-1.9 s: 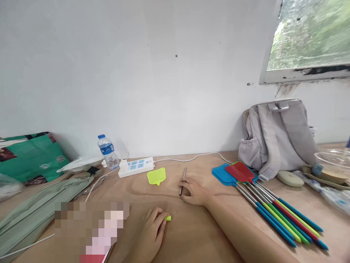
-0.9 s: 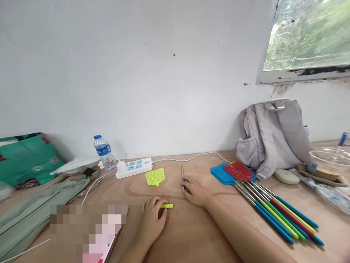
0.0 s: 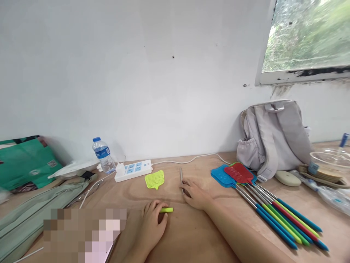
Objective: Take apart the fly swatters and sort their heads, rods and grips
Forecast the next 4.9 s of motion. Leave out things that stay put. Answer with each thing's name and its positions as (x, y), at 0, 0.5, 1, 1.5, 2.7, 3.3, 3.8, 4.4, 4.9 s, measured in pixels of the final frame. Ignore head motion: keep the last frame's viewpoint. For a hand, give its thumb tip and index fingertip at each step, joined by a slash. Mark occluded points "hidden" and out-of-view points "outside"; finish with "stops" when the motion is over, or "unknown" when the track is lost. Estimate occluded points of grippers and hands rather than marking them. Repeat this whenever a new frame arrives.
red swatter head: (239, 173) (239, 173) (239, 173) (239, 173) (146, 152) (138, 150) (75, 142) (99, 138) (111, 137)
short steel rod: (262, 194) (262, 194) (262, 194) (259, 193) (163, 184) (163, 188) (118, 188) (124, 193) (129, 193)
red grip: (295, 220) (295, 220) (295, 220) hidden (180, 214) (186, 216) (170, 222) (160, 220) (160, 217)
left hand: (163, 215)/(169, 210) (165, 217)/(171, 210) (165, 218)/(170, 211) (163, 217)/(168, 215) (158, 161)/(161, 174) (151, 159)/(153, 171) (99, 160)/(99, 165) (114, 156)/(113, 163) (122, 156)/(121, 163)
right hand: (185, 196)/(178, 188) (185, 196)/(178, 187) (186, 196)/(181, 179) (263, 202)/(255, 195) (172, 189)/(174, 207) (179, 198)/(178, 210) (174, 224)/(178, 219) (166, 226)/(164, 226) (168, 221)/(164, 213)

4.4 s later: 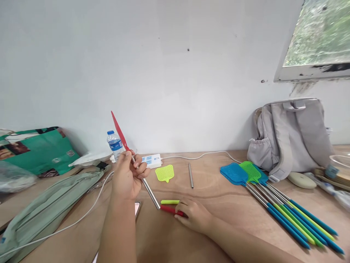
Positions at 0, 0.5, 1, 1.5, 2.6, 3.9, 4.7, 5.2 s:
red swatter head: (119, 131) (129, 130) (184, 142) (205, 167) (209, 164) (221, 163) (228, 160) (231, 161)
short steel rod: (146, 184) (150, 184) (174, 194) (211, 190) (213, 190) (221, 189) (227, 187) (227, 187)
left hand: (135, 149)/(134, 155) (142, 149)/(141, 156) (184, 160)/(179, 168) (216, 185)/(218, 191) (214, 184)/(216, 193) (222, 184)/(225, 196) (227, 188)/(229, 200) (225, 189)/(227, 201)
right hand: (178, 216)/(176, 215) (180, 212)/(176, 204) (200, 184)/(195, 176) (213, 171)/(217, 181) (219, 165)/(218, 174) (230, 159)/(230, 170) (239, 158)/(241, 172) (240, 157)/(244, 172)

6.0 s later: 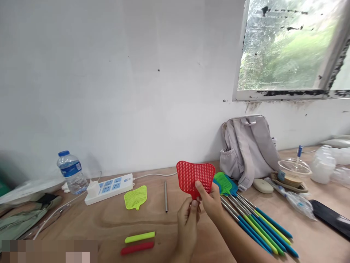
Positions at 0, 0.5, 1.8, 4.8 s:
red swatter head: (195, 178) (218, 158) (185, 179) (131, 206)
short steel rod: (194, 207) (211, 235) (189, 217) (165, 197)
left hand: (196, 201)/(198, 209) (204, 208)/(209, 218) (173, 180)/(183, 186) (173, 200)/(173, 198)
right hand: (196, 182)/(200, 196) (223, 155)/(223, 165) (191, 179)/(193, 188) (212, 220)/(208, 215)

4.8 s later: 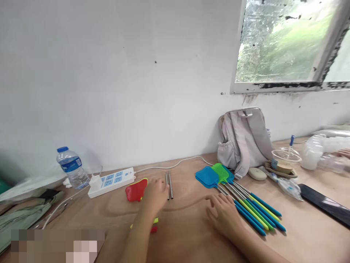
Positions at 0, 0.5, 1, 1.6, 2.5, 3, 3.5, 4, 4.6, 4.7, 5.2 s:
blue swatter head: (208, 176) (210, 174) (167, 174) (127, 166) (24, 165) (52, 158) (117, 148) (180, 166) (208, 148) (201, 152) (186, 164)
short steel rod: (226, 193) (228, 191) (194, 204) (161, 212) (97, 225) (100, 222) (135, 212) (175, 230) (191, 208) (199, 212) (185, 209)
blue grip: (248, 214) (253, 216) (217, 230) (190, 253) (157, 251) (143, 244) (137, 241) stops
left hand: (174, 189)/(174, 188) (204, 242)/(211, 240) (189, 192)/(196, 199) (146, 177)/(153, 195) (58, 184)/(54, 201) (78, 181)/(74, 190) (129, 178)/(136, 171) (181, 188)/(180, 199) (185, 182)/(184, 199) (186, 179)/(183, 196) (175, 171)/(177, 183)
right hand: (210, 205)/(206, 201) (234, 196)/(236, 200) (203, 214)/(201, 216) (170, 212)/(174, 235) (163, 247)/(166, 239) (153, 249)/(148, 249) (152, 238)/(150, 237) (181, 178)/(182, 195) (213, 149)/(220, 161) (208, 152)/(218, 165) (193, 165)/(199, 180)

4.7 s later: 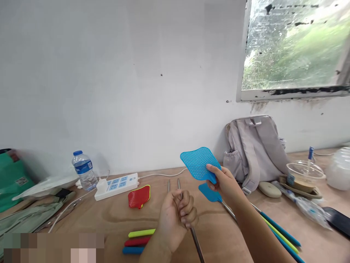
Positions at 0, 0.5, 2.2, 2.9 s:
short steel rod: (179, 184) hidden (174, 194) (173, 192)
short steel rod: (168, 187) hidden (172, 195) (171, 193)
blue swatter head: (201, 163) (184, 174) (138, 197) (138, 197)
short steel rod: (192, 229) (178, 223) (168, 195) (169, 193)
left hand: (183, 191)/(180, 209) (173, 182)/(174, 194) (168, 214)/(172, 202) (171, 211)/(176, 200)
right hand: (208, 164)/(219, 178) (190, 176)/(198, 192) (178, 212)/(172, 202) (179, 211)/(171, 205)

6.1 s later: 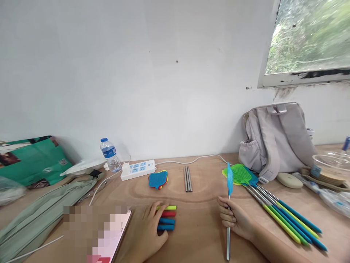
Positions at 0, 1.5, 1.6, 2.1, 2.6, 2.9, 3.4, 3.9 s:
blue swatter head with steel rod: (230, 180) (211, 179) (210, 179) (209, 180) (209, 179) (209, 180) (209, 179) (194, 200)
left hand: (160, 233)/(169, 206) (157, 235)/(171, 213) (157, 235)/(171, 213) (156, 234)/(170, 212) (156, 233)/(169, 210) (156, 233)/(169, 210) (160, 221)/(166, 206) (199, 204)/(193, 203)
right hand: (220, 198)/(227, 208) (219, 196)/(219, 206) (218, 196)/(219, 206) (218, 196)/(219, 207) (219, 196)/(219, 206) (218, 196)/(218, 206) (218, 195)/(218, 206) (221, 212)/(221, 214)

